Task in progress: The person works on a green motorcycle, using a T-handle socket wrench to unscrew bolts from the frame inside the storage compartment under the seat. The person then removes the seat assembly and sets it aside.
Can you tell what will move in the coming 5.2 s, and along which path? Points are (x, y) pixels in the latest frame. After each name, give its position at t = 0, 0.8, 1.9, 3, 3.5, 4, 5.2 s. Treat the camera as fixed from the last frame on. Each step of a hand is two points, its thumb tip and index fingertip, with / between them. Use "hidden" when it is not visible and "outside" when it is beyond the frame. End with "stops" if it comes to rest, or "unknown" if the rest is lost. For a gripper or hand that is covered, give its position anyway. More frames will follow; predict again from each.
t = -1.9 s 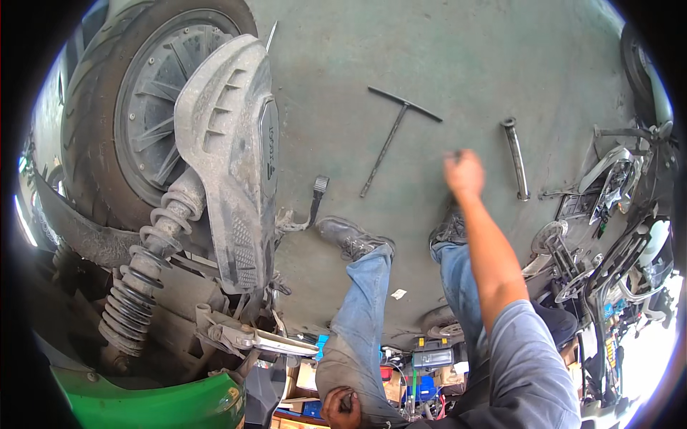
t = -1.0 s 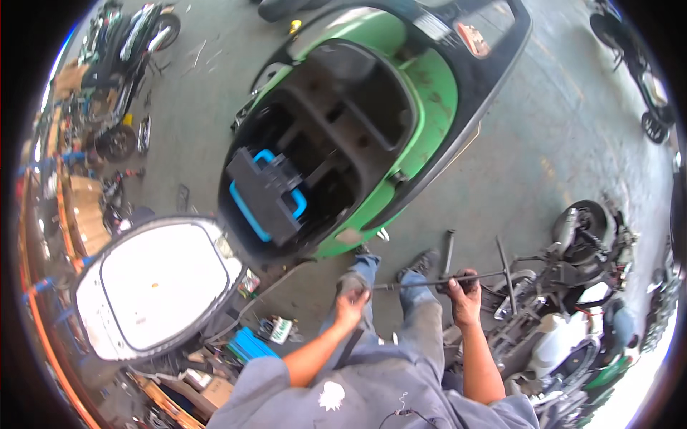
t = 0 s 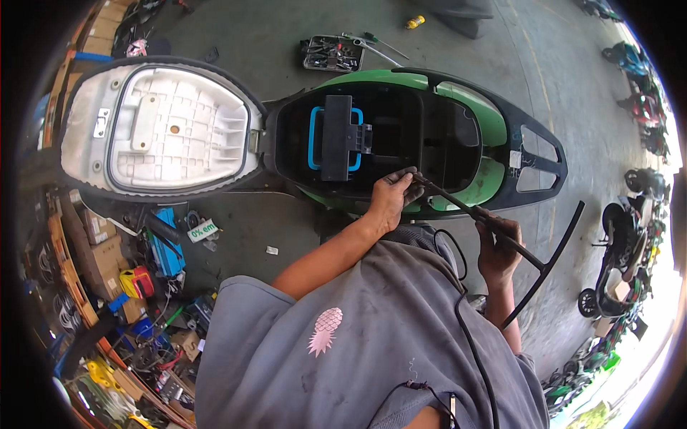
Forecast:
black T-handle socket wrench: (486, 221) (514, 203) (506, 198) (505, 208) (508, 198) (492, 190) (497, 163)
left hand: (410, 174)/(416, 170) (438, 175)/(438, 174) (397, 138)/(394, 139) (384, 137)/(383, 140) (393, 136)/(389, 138) (398, 159)/(404, 157) (416, 145)/(420, 141)
right hand: (481, 222)/(489, 219) (499, 203)/(506, 202) (500, 206)/(506, 204) (505, 210)/(512, 211) (506, 208)/(513, 205) (492, 206)/(499, 203) (521, 182)/(522, 181)

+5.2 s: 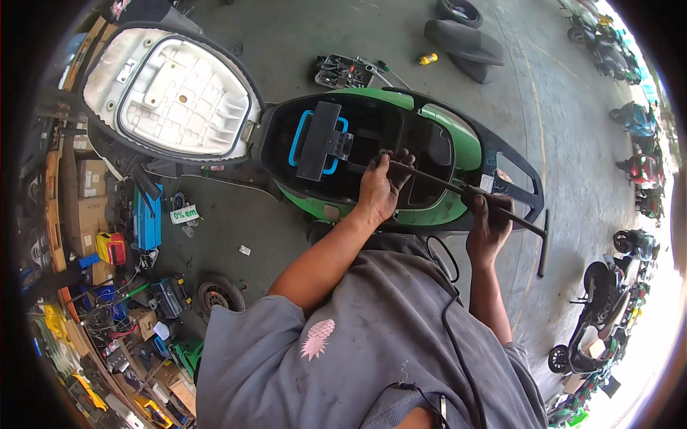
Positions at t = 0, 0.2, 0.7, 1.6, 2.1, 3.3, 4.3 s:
black T-handle socket wrench: (472, 196) (463, 187) (463, 188) (481, 201) (468, 198) (330, 131) (248, 160)
left hand: (385, 155)/(390, 152) (374, 152)/(380, 150) (373, 160)/(379, 160) (294, 163)/(297, 175) (348, 187)/(345, 186) (295, 152)/(295, 153) (231, 188)/(240, 182)
right hand: (481, 197)/(483, 198) (484, 192)/(483, 192) (485, 192)/(483, 192) (486, 201)/(486, 196) (471, 200)/(473, 197) (311, 170)/(311, 148) (239, 197)/(245, 183)

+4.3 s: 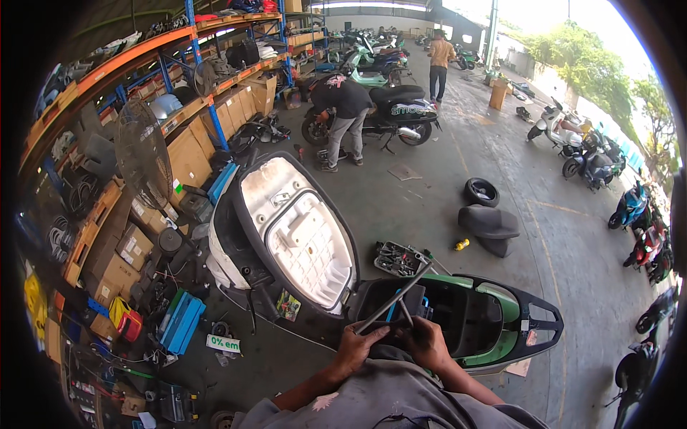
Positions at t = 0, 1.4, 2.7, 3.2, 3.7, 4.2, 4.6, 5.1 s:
black T-handle socket wrench: (406, 311) (509, 333) (485, 325) (475, 318) (463, 312) (453, 316) (454, 315) (475, 328)
left hand: (386, 328)/(388, 326) (458, 338)/(458, 335) (459, 343)/(460, 340) (461, 344)/(460, 337) (459, 344)/(458, 340) (452, 345)/(450, 340) (454, 345)/(451, 340) (459, 344)/(461, 337)
right hand: (400, 332)/(401, 325) (519, 327)/(522, 322) (498, 320)/(496, 317) (487, 316)/(487, 307) (488, 313)/(486, 309) (481, 317)/(479, 309) (481, 316)/(479, 311) (490, 327)/(490, 318)

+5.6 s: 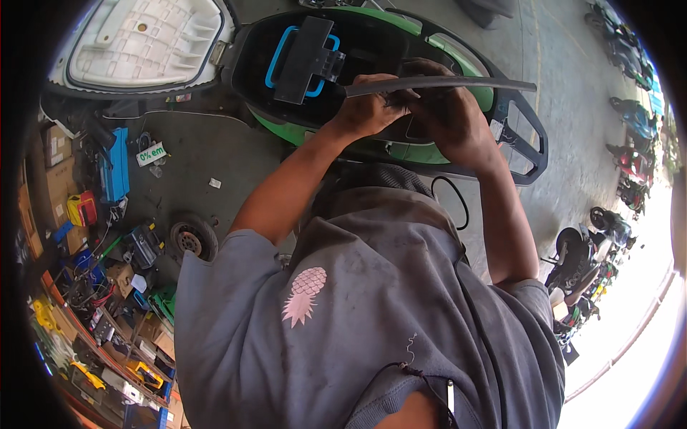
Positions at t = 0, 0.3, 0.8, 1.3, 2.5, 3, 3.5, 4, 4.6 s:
black T-handle socket wrench: (419, 97) (426, 100) (426, 89) (440, 112) (464, 116) (475, 120) (457, 106) (461, 104) (460, 116)
left hand: (415, 113)/(409, 96) (424, 97)/(422, 77) (451, 105)/(460, 91) (462, 146)/(473, 135) (502, 146)/(494, 130) (499, 130)/(487, 113) (496, 118)/(485, 104) (493, 111)/(480, 99) (496, 123)/(489, 107)
right hand: (416, 103)/(415, 85) (423, 113)/(417, 96) (513, 118)/(509, 81) (491, 38)/(483, 29) (533, 149)/(481, 116) (500, 109)/(515, 123) (489, 95)/(484, 78) (505, 103)/(479, 77) (503, 103)/(462, 90)

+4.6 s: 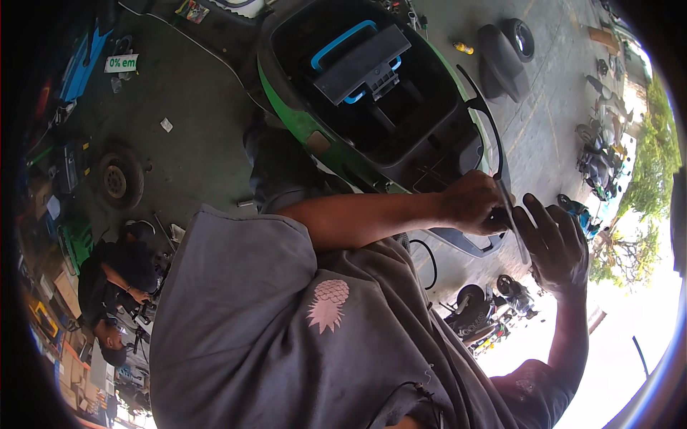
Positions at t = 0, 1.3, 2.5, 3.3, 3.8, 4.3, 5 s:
black T-handle socket wrench: (489, 211) (485, 206) (481, 210) (481, 193) (478, 200) (531, 253) (447, 217)
left hand: (504, 224)/(505, 210) (480, 220)/(492, 207) (323, 20)/(318, 23) (305, 17)/(310, 14) (272, 45)/(281, 41) (328, 59)/(337, 55) (464, 163)/(486, 153)
right hand: (533, 230)/(520, 212) (506, 240)/(522, 217) (489, 244)/(511, 248) (505, 233)/(511, 208) (490, 220)/(498, 222) (576, 286)/(580, 284) (435, 214)/(459, 189)

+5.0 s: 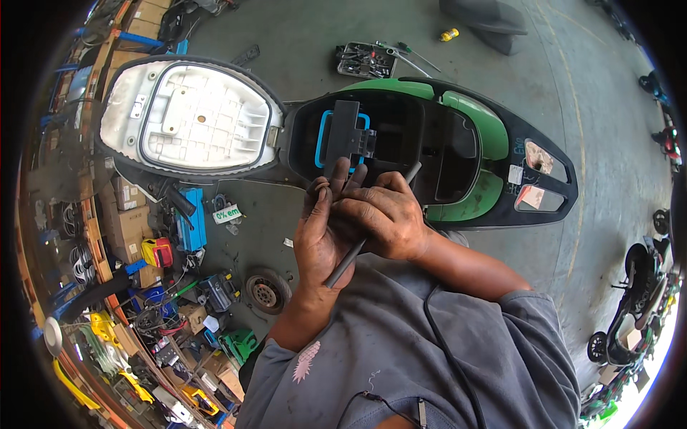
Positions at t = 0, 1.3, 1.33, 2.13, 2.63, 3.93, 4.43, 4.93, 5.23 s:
black T-handle socket wrench: (363, 223) (397, 223) (397, 223) (436, 176) (511, 151) (463, 163) (468, 157) (462, 133) (437, 121)
small rusty bolt: hidden (369, 205) (369, 206) (399, 134) (424, 137) (419, 128) hidden hidden hidden
left hand: (321, 191)/(327, 175) (364, 213)/(359, 199) (363, 216)/(358, 203) (394, 144)/(389, 133) (415, 132)/(422, 130) (417, 130)/(421, 128) (434, 137)/(436, 130) stops
right hand: (356, 226)/(343, 203) (382, 223)/(386, 205) (383, 223)/(386, 205) (451, 169)/(464, 139) (628, 161)/(608, 160) (500, 196)/(495, 169) (499, 169)/(491, 145) (469, 112)/(468, 112) (429, 104)/(431, 103)

